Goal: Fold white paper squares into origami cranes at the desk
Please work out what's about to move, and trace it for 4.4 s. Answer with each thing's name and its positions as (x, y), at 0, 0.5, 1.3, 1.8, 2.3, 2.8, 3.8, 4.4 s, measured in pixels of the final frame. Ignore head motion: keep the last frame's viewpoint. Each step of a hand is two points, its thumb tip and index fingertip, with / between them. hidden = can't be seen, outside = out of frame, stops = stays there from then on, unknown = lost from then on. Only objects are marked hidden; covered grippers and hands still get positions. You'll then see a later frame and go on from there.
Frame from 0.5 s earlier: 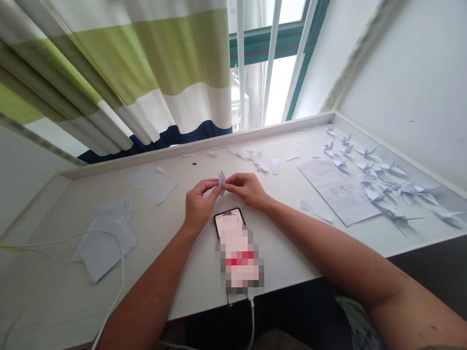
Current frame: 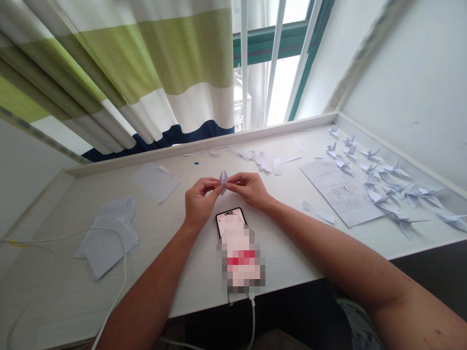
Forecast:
partly folded white paper crane: (223, 181) (222, 183) (223, 184) (222, 187) (225, 185) (228, 191) stops
left hand: (224, 185)/(220, 184) (224, 182)/(221, 183) (226, 183)/(218, 174) (225, 181)/(221, 184) (229, 184)/(226, 187) (234, 189)/(230, 194) stops

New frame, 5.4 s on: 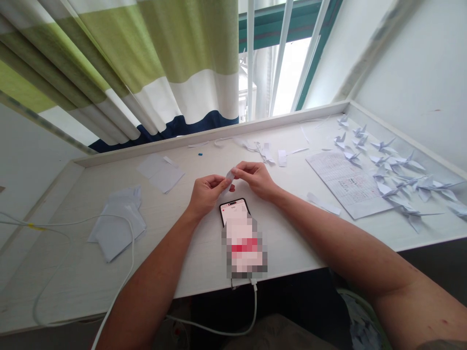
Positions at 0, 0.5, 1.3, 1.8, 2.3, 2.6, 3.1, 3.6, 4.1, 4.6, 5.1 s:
left hand: (235, 178)/(232, 181) (235, 178)/(233, 182) (234, 179)/(232, 181) (235, 180)/(233, 183) (235, 180)/(233, 184) (231, 175)/(230, 179) (231, 175)/(223, 173) (232, 175)/(229, 175) (229, 174)/(225, 171) (230, 175)/(228, 175) (231, 175)/(229, 174)

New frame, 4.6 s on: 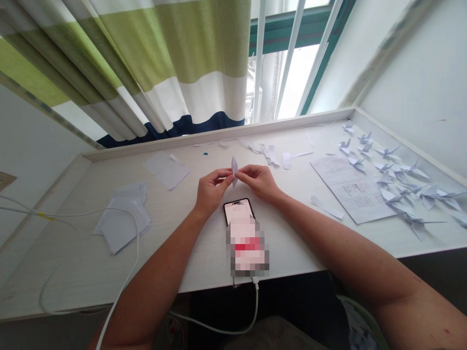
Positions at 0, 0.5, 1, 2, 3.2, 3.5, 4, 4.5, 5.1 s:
partly folded white paper crane: (234, 171) (235, 173) (233, 172) (233, 172) (229, 176) (227, 179) (233, 177) stops
right hand: (233, 173)/(235, 176) (234, 173)/(237, 176) (232, 174)/(236, 175) (233, 173)/(236, 174) (232, 181)/(229, 176) (232, 188)/(227, 176) (234, 178)/(234, 182) (236, 171)/(240, 178) (234, 172)/(237, 174)

